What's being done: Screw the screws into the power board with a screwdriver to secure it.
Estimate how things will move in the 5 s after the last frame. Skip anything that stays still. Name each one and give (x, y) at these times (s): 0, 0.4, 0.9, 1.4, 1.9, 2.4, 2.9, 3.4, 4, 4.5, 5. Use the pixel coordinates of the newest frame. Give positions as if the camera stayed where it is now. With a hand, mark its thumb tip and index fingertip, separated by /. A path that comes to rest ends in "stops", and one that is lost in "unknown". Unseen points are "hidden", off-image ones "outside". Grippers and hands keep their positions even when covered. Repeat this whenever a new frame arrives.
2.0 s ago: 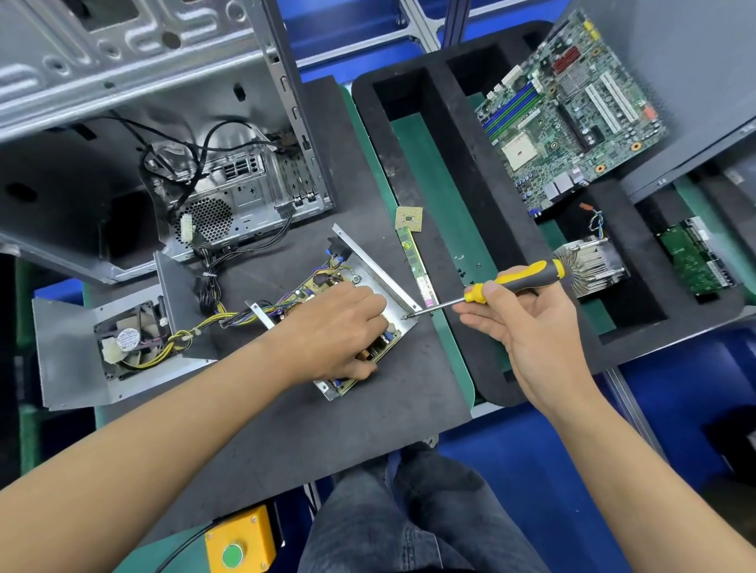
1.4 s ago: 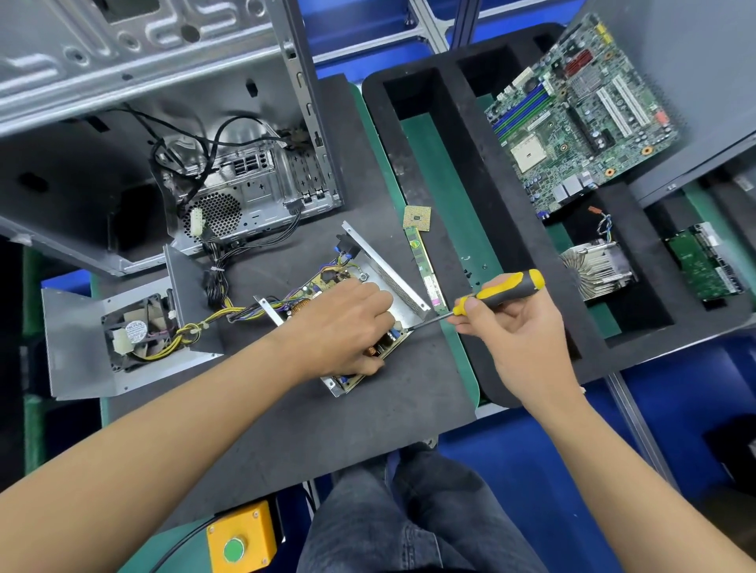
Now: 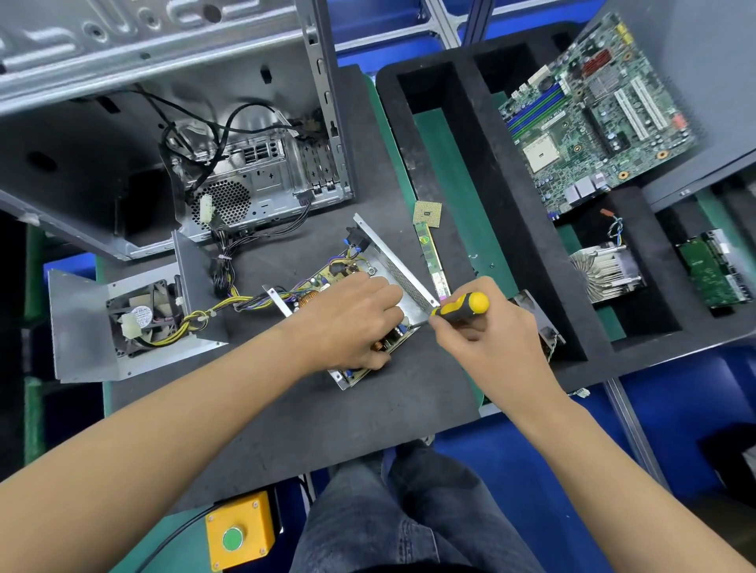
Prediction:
yellow and black screwdriver: (455, 311) (437, 312) (421, 304) (416, 309) (424, 316) hidden hidden hidden hidden hidden hidden
left hand: (381, 352)/(372, 325) (385, 353)/(376, 323) (382, 355)/(373, 325) (392, 349)/(387, 315) (389, 351)/(389, 315) (384, 351)/(383, 317) (386, 352)/(387, 314) (390, 350)/(388, 312) (343, 249)/(367, 243) (333, 234)/(347, 244) (338, 261)/(346, 253)
right hand: (432, 321)/(451, 311) (418, 325)/(431, 308) (404, 311)/(420, 302) (416, 292)/(415, 279) (414, 293)/(431, 284) (434, 295)/(427, 293) (418, 297)/(430, 287) (422, 306)/(428, 285) (431, 300)/(436, 291) (427, 303)/(418, 296) (431, 321)/(425, 317)

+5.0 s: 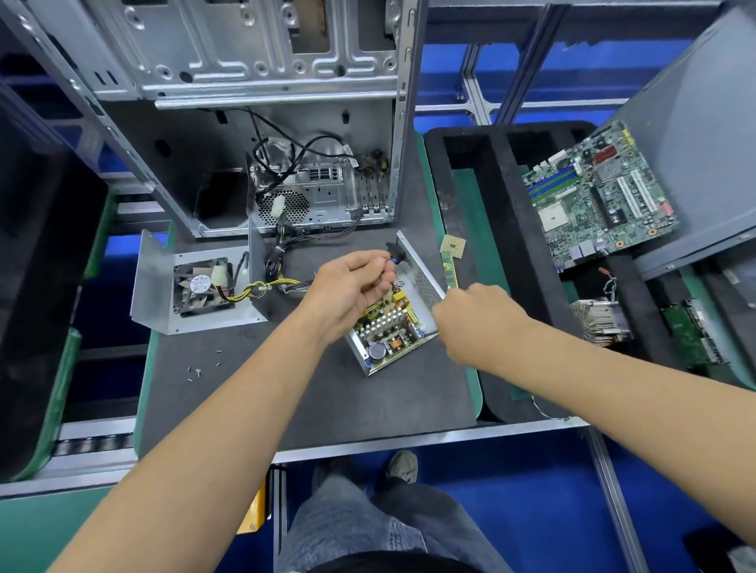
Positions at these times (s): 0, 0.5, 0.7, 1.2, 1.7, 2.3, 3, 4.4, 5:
yellow and black screwdriver: hidden (471, 266) (457, 267) (443, 269) (442, 265) (442, 259) (436, 283) (406, 349) (406, 350)
left hand: (382, 265)/(390, 259) (380, 262)/(387, 257) (377, 257)/(387, 252) (374, 254)/(387, 252) (377, 256)/(386, 256) (371, 275)/(378, 267) (356, 292)/(355, 285) (352, 348)/(360, 360) (351, 348)/(359, 360)
right hand: (452, 325)/(446, 321) (469, 263)/(476, 283) (455, 267)/(444, 264) (443, 269)/(429, 267) (443, 261)/(437, 260) (435, 249)/(444, 251) (420, 276)/(425, 283) (380, 360)/(385, 353) (383, 359)/(387, 354)

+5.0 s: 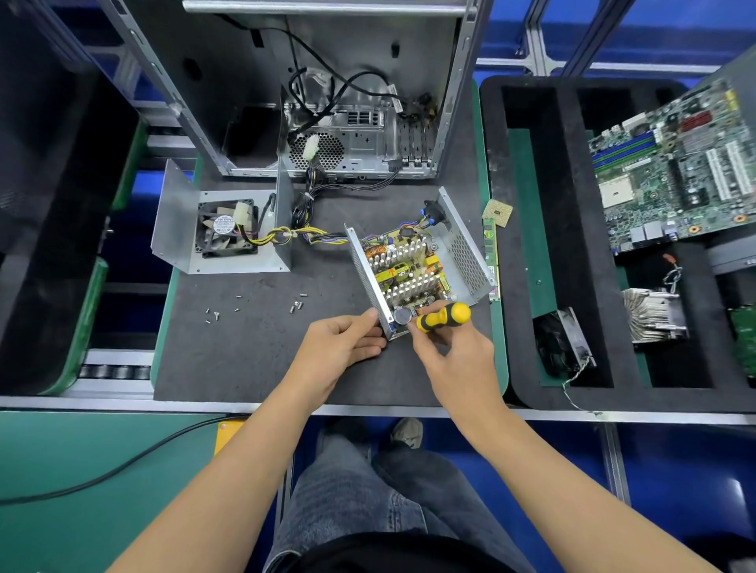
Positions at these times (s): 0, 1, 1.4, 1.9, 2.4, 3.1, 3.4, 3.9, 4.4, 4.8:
yellow and black screwdriver: (436, 319) (407, 299) (416, 300) (412, 313) (409, 315) (404, 318) (403, 320) (405, 318) stops
left hand: (376, 310)/(382, 323) (414, 311)/(406, 287) (414, 316)/(410, 291) (403, 317)/(403, 285) (379, 301)/(380, 287) (379, 302)/(383, 282) stops
right hand: (408, 325)/(415, 320) (408, 329)/(401, 272) (411, 290)/(403, 273) (416, 299)/(418, 281) (405, 308)/(392, 288) (430, 301)/(401, 281) (432, 304)/(397, 286) (415, 305)/(415, 305) (408, 305)/(401, 291) (409, 317)/(408, 292)

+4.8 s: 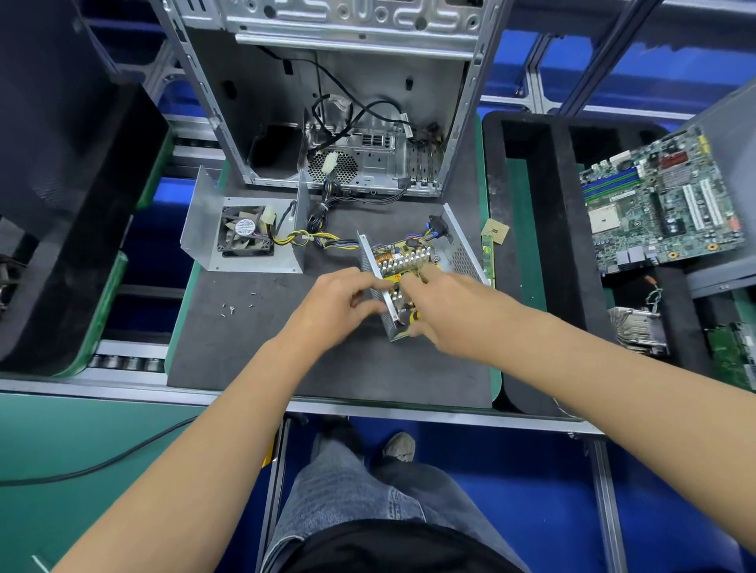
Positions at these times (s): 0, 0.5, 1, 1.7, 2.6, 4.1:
yellow and black screwdriver: (413, 314) hidden hidden (472, 244) (446, 234) (484, 185)
left hand: (385, 303)/(390, 282) (357, 280)/(369, 266) (346, 268)/(350, 282) (354, 254)/(363, 250) (370, 231)/(378, 228) (394, 203)/(390, 209)
right hand: (413, 315)/(413, 294) (433, 314)/(409, 300) (422, 305)/(409, 296) (482, 220)/(488, 243) (470, 218)/(460, 236) (479, 166)/(467, 193)

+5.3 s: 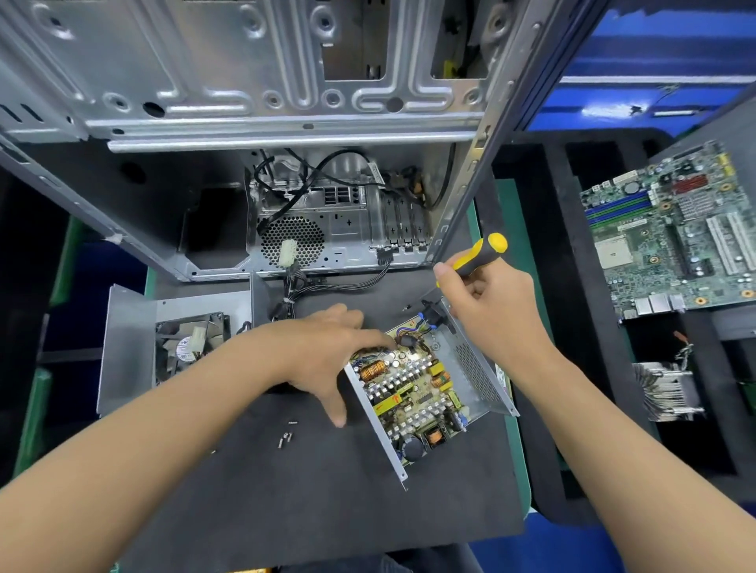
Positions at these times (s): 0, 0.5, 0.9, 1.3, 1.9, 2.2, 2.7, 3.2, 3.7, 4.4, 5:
yellow and black screwdriver: (463, 263) (461, 267) (446, 278) (436, 275) (431, 280) (429, 281) (438, 283) (433, 293) (431, 313) stops
yellow and black cable bundle with white connector: (260, 374) (260, 374) (260, 374) (260, 374) (260, 374) (260, 374) (260, 374) (260, 374) (260, 374) (254, 381) (258, 404)
left hand: (346, 422)/(401, 341) (365, 385)/(403, 333) (369, 383)/(406, 333) (370, 382)/(406, 333) (367, 382)/(404, 336) (364, 386)/(404, 338) (435, 313)/(424, 285) (408, 315)/(403, 310) (417, 312)/(405, 305) (369, 320)/(351, 343) (365, 332)/(350, 356)
right hand: (441, 263)/(445, 277) (440, 270)/(444, 285) (425, 281)/(434, 293) (415, 283)/(430, 290) (408, 289)/(429, 293) (404, 295)/(427, 292) (417, 297)/(442, 291) (399, 308)/(439, 308) (429, 288)/(435, 280) (431, 323)/(439, 291) (448, 308)/(437, 305)

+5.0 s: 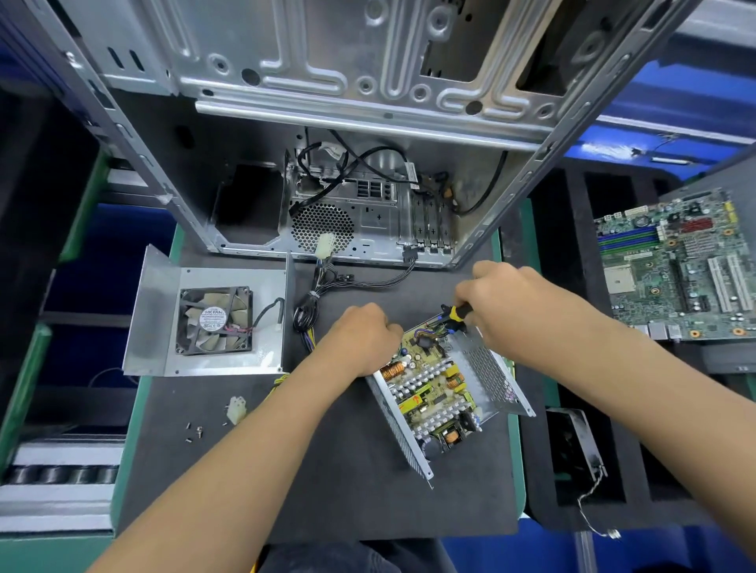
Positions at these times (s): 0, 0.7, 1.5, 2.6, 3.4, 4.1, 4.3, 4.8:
yellow and black screwdriver: (457, 312) (453, 310) (451, 312) (449, 311) (458, 319) (459, 314) (456, 310) (476, 297)
yellow and black cable bundle with white connector: (283, 379) (281, 381) (281, 381) (342, 366) stops
left hand: (387, 324)/(372, 345) (385, 321)/(371, 344) (386, 319)/(370, 343) (372, 296)/(381, 286) (373, 289)/(376, 285) (378, 300)/(379, 294) (381, 299)/(384, 295) (381, 293)/(386, 289)
right hand: (476, 309)/(465, 305) (469, 308)/(463, 305) (479, 311)/(461, 299) (454, 312)/(463, 301) (483, 327)/(465, 307) (495, 316)/(478, 310) (451, 307)/(487, 319) (493, 289)/(480, 298)

